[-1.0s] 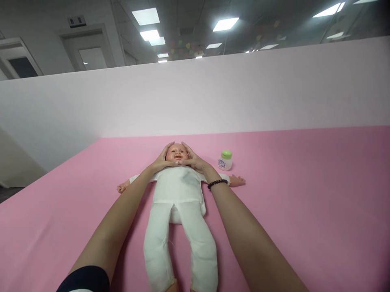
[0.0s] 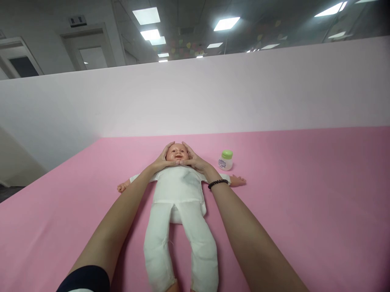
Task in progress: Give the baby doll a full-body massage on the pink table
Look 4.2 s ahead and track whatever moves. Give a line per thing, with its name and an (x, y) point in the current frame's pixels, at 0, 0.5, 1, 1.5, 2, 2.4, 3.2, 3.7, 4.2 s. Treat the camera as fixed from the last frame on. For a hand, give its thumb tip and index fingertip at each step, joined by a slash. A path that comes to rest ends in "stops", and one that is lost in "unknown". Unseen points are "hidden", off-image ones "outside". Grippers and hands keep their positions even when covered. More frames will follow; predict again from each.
small white jar with green lid: (226, 161) (226, 161) (226, 161) (226, 161) (226, 161) (226, 161) (206, 161) hidden hidden
left hand: (179, 163)/(174, 143) (178, 161)/(174, 142) (180, 162)/(175, 142) (178, 162)/(174, 142) (174, 152)/(173, 142) (171, 157)/(170, 145) (183, 150)/(199, 158) (179, 152)/(194, 161) (181, 154)/(196, 161)
right hand: (180, 163)/(183, 142) (182, 161)/(183, 143) (180, 163)/(182, 142) (181, 162)/(183, 143) (185, 147)/(182, 141) (187, 152)/(187, 150) (201, 160)/(201, 159) (193, 146)/(193, 160) (192, 147)/(194, 161)

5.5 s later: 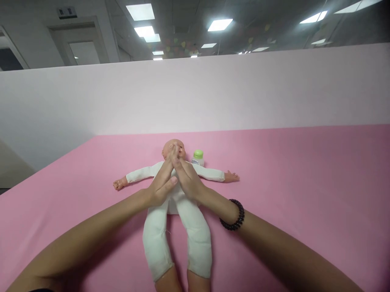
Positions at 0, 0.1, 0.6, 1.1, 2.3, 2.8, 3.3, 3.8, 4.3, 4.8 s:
left hand: (179, 179)/(181, 149) (180, 185)/(180, 160) (172, 188)/(173, 168) (171, 186)/(168, 188) (173, 189)/(182, 179) (170, 182)/(165, 169) (172, 187)/(179, 178) (172, 185)/(169, 170) (170, 186)/(177, 185) (169, 185)/(167, 169)
right hand: (174, 158)/(162, 151) (174, 168)/(164, 166) (171, 184)/(171, 168) (177, 183)/(173, 188) (178, 184)/(171, 173) (179, 178)/(182, 166) (178, 184)/(170, 177) (176, 182)/(179, 167) (180, 181)/(174, 183) (178, 180)/(180, 165)

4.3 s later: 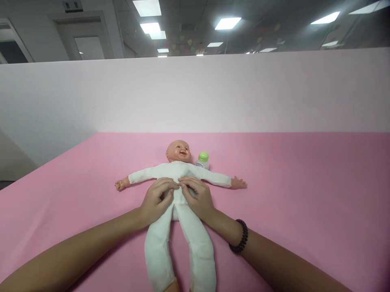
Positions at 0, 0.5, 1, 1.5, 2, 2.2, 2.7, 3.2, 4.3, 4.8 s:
left hand: (172, 189)/(180, 188) (172, 188)/(169, 171) (173, 191)/(180, 191) (173, 189)/(171, 170) (170, 191)/(180, 189) (171, 192)/(183, 183) (173, 185)/(168, 169) (176, 181)/(172, 164) (132, 176)/(128, 167) (143, 162)/(141, 161)
right hand: (184, 184)/(177, 186) (181, 183)/(183, 167) (185, 186)/(175, 184) (181, 183)/(182, 167) (185, 187)/(176, 186) (182, 186)/(173, 176) (177, 181)/(185, 165) (179, 179)/(181, 164) (229, 181)/(234, 174) (225, 166)/(226, 166)

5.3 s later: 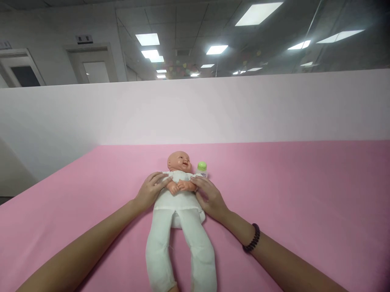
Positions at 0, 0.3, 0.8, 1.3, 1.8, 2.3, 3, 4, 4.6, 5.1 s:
left hand: (164, 184)/(171, 178) (160, 180)/(162, 170) (144, 175)/(144, 175) (162, 187)/(163, 177) (146, 178)/(145, 175) (143, 178)/(142, 176) (154, 180)/(151, 172) (162, 190)/(166, 180) (144, 178)/(146, 177) (161, 189)/(165, 180)
right hand: (198, 190)/(190, 180) (203, 186)/(200, 174) (222, 178)/(224, 175) (202, 192)/(199, 179) (214, 179)/(218, 172) unknown

